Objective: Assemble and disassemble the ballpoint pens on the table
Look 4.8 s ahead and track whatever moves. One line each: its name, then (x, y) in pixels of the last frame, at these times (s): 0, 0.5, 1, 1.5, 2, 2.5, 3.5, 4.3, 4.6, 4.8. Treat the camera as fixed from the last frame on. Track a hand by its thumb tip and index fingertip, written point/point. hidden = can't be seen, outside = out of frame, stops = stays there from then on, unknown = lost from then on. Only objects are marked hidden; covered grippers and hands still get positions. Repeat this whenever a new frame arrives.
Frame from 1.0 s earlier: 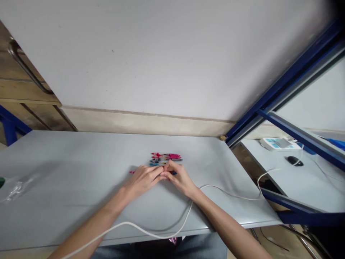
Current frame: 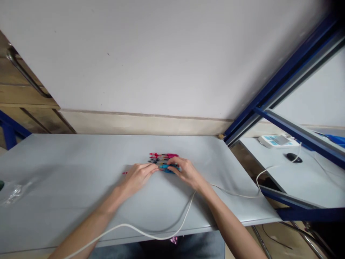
pink pen with blue grip: (153, 168) (153, 169) (150, 170) (155, 165) (162, 164) (160, 166) (158, 166) (159, 171) stops
left hand: (155, 169)/(158, 172) (156, 170)/(159, 170) (156, 174)/(163, 168) (148, 173)/(165, 160) (156, 167)/(165, 156) unknown
right hand: (168, 167)/(167, 166) (167, 168)/(166, 168) (161, 174)/(157, 175) (166, 166)/(163, 168) (167, 164)/(162, 164) (168, 158)/(166, 166) (166, 165)/(166, 163) (161, 173)/(164, 170) (160, 177)/(165, 171) (162, 177)/(165, 167)

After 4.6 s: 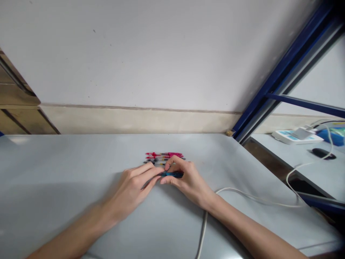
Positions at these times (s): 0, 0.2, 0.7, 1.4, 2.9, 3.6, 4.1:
pink pen with blue grip: (158, 174) (160, 172) (159, 174) (156, 170) (154, 175) (141, 156) (144, 163)
left hand: (157, 177)/(166, 172) (156, 174)/(164, 170) (159, 177)/(162, 174) (157, 174)/(159, 173) (159, 178)/(162, 174) (145, 156)/(147, 159) (148, 155)/(148, 156)
right hand: (159, 179)/(166, 172) (162, 179)/(166, 166) (163, 171)/(169, 178) (165, 171)/(167, 169) (163, 172)/(169, 181) (171, 158)/(169, 170) (166, 182)/(164, 180)

